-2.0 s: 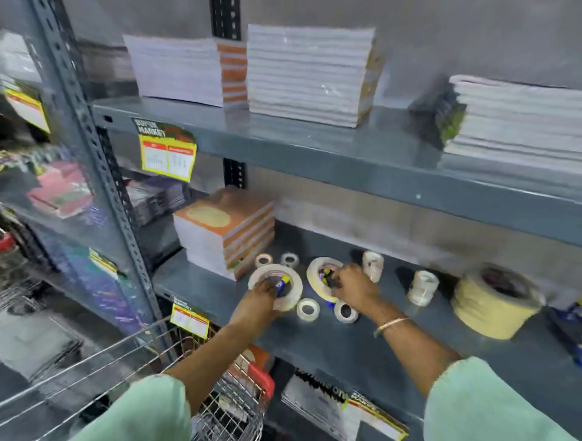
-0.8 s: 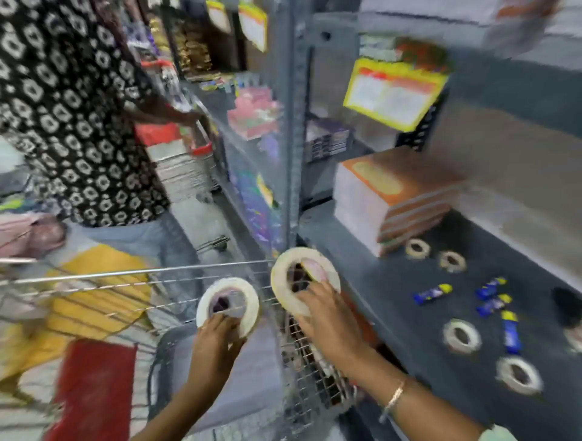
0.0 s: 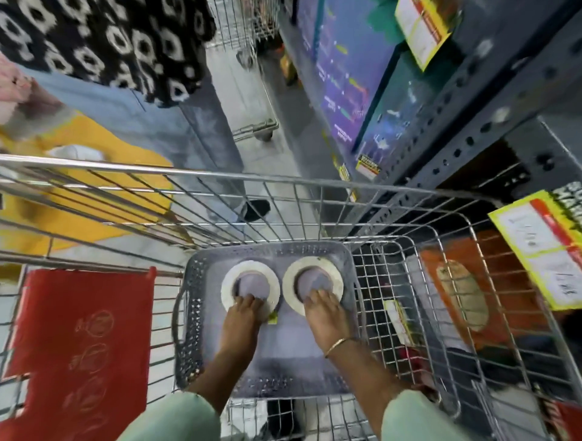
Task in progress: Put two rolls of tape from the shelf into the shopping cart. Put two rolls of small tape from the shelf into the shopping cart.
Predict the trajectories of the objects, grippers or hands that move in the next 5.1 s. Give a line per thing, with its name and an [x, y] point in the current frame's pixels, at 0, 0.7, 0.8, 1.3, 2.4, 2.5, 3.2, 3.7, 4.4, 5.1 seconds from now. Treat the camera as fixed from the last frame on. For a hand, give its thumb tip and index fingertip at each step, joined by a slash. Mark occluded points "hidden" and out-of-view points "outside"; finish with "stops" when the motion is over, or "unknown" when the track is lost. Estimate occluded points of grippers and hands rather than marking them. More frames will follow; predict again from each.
left hand: [254, 335]/[260, 323] [483, 294]/[460, 246] outside outside outside outside outside outside outside [287, 360]/[288, 341]
right hand: [313, 314]/[316, 325] outside outside outside outside outside outside outside outside [328, 350]/[324, 362]

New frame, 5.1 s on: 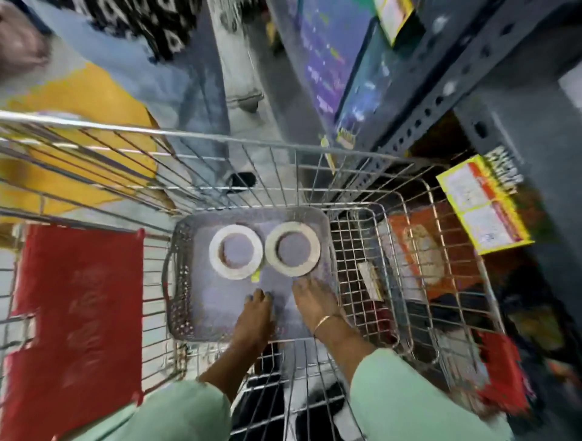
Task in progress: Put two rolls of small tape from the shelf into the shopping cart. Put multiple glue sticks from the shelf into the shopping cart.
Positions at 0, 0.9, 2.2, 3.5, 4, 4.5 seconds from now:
blue glue stick with yellow cap: hidden hidden outside [217, 309] [176, 298] [176, 298]
blue glue stick with yellow cap: outside outside outside [195, 305] [199, 305] hidden
left hand: [268, 312]/[270, 297] [502, 283]/[497, 251] outside [200, 309]/[191, 305] [202, 305]/[199, 308] [322, 246]/[324, 255]
right hand: [304, 302]/[301, 313] outside outside [227, 294]/[233, 289] [242, 293]/[247, 290] [388, 268]/[377, 264]

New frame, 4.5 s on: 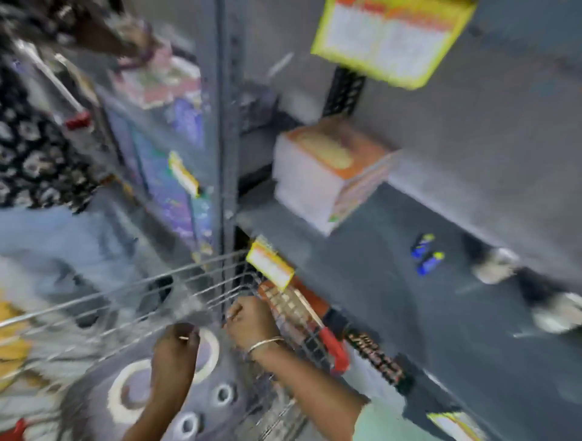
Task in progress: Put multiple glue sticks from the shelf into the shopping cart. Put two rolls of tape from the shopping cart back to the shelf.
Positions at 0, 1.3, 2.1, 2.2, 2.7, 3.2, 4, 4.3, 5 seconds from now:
large masking tape roll: [135, 393] [135, 393] [135, 393] [135, 393] [135, 393] [139, 383] [242, 284] [410, 277] [484, 325]
large masking tape roll: [198, 355] [198, 355] [198, 355] [198, 355] [198, 355] [194, 350] [331, 261] [500, 309] [574, 389]
blue glue stick with yellow cap: [422, 246] [351, 250] outside outside outside outside stops
blue glue stick with yellow cap: [430, 264] [389, 252] outside outside hidden hidden hidden hidden hidden
left hand: [194, 333]/[197, 338] [347, 259]/[339, 264] outside outside outside/[131, 435] [146, 410]/[150, 395] [242, 344]/[251, 312] [401, 305]/[411, 284] [462, 309]/[457, 273]
right hand: [234, 324]/[228, 325] [372, 252]/[383, 254] [147, 437]/[154, 429] [151, 436]/[160, 428] [168, 394]/[169, 391] [202, 381]/[196, 377] [318, 313]/[317, 292] [475, 339]/[481, 316] [532, 384]/[548, 371]

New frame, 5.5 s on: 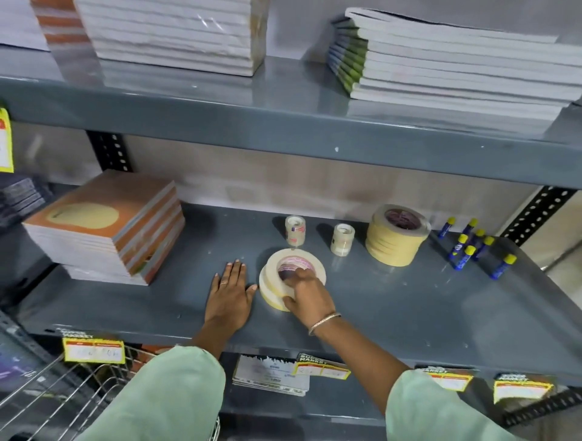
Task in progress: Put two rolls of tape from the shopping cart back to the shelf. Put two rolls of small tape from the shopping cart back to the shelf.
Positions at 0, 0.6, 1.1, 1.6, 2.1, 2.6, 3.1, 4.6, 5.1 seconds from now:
large masking tape roll: [277, 289] [308, 253] [404, 221] [402, 219] hidden hidden hidden [407, 219] [407, 219]
large masking tape roll: [295, 273] [314, 242] [410, 210] [407, 209] hidden hidden hidden [409, 210] [409, 210]
small clear tape roll: outside outside outside outside outside outside outside [262, 290] [274, 289]
small clear tape roll: outside outside outside outside outside outside hidden [299, 272] [313, 283]
left hand: [253, 282]/[242, 260] [253, 281]/[243, 259] [254, 282]/[243, 260] [256, 281]/[241, 261] [105, 359]/[100, 344] outside outside [259, 303]/[256, 276] [270, 272]/[253, 252]
right hand: [287, 294]/[284, 274] [311, 262]/[311, 243] [389, 228]/[398, 205] [383, 223]/[397, 205] [141, 284]/[138, 274] outside outside [297, 283]/[299, 261] [308, 296]/[310, 257]

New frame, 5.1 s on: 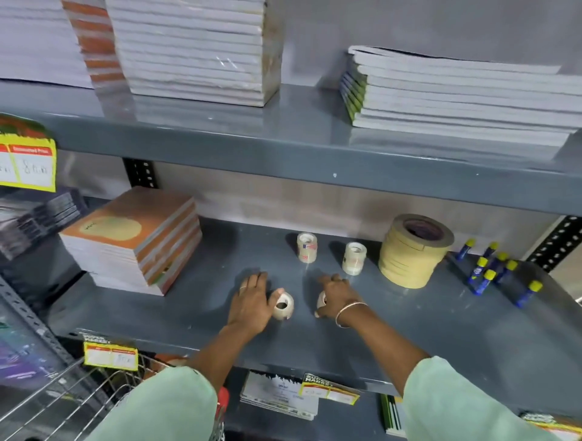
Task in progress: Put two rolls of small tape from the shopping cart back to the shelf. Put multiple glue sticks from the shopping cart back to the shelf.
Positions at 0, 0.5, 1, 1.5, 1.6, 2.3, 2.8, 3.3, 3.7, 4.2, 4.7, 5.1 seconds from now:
small clear tape roll: [283, 306] [281, 306] [281, 306] [281, 306] [281, 306] [351, 238] [357, 242] stops
small clear tape roll: [323, 301] [319, 270] [306, 229] [308, 235] stops
left hand: [280, 288]/[264, 268] [258, 297]/[249, 276] [256, 299]/[250, 275] [255, 299]/[249, 275] [255, 299]/[249, 274] [259, 295]/[248, 275] [258, 297]/[249, 274] [258, 297]/[248, 274] [258, 297]/[247, 274] [40, 423]/[45, 415] outside outside
right hand: [317, 314]/[320, 275] [316, 272]/[317, 254] [305, 242]/[305, 226] [286, 248]/[289, 226] [275, 288]/[275, 266] [350, 248]/[352, 229] [352, 253]/[357, 234] [353, 253]/[357, 234] [342, 243]/[353, 216] [76, 334]/[70, 320] outside outside

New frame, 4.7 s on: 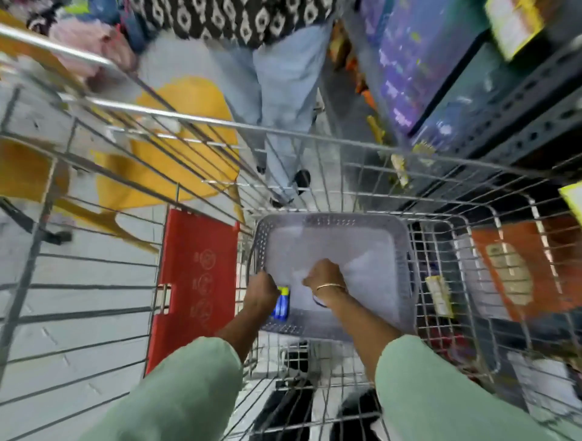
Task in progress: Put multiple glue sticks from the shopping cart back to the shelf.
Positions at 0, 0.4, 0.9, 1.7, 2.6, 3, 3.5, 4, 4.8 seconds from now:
blue glue stick with yellow cap: [277, 305] [278, 301] [279, 296] [491, 197] hidden hidden hidden hidden hidden
blue glue stick with yellow cap: [284, 304] [286, 302] [286, 299] outside hidden hidden hidden hidden hidden
left hand: [275, 292]/[270, 297] [283, 299]/[281, 305] [278, 304]/[277, 309] [472, 204]/[467, 207] unknown
right hand: [301, 283]/[311, 278] [296, 290]/[300, 288] [290, 295]/[294, 290] outside unknown

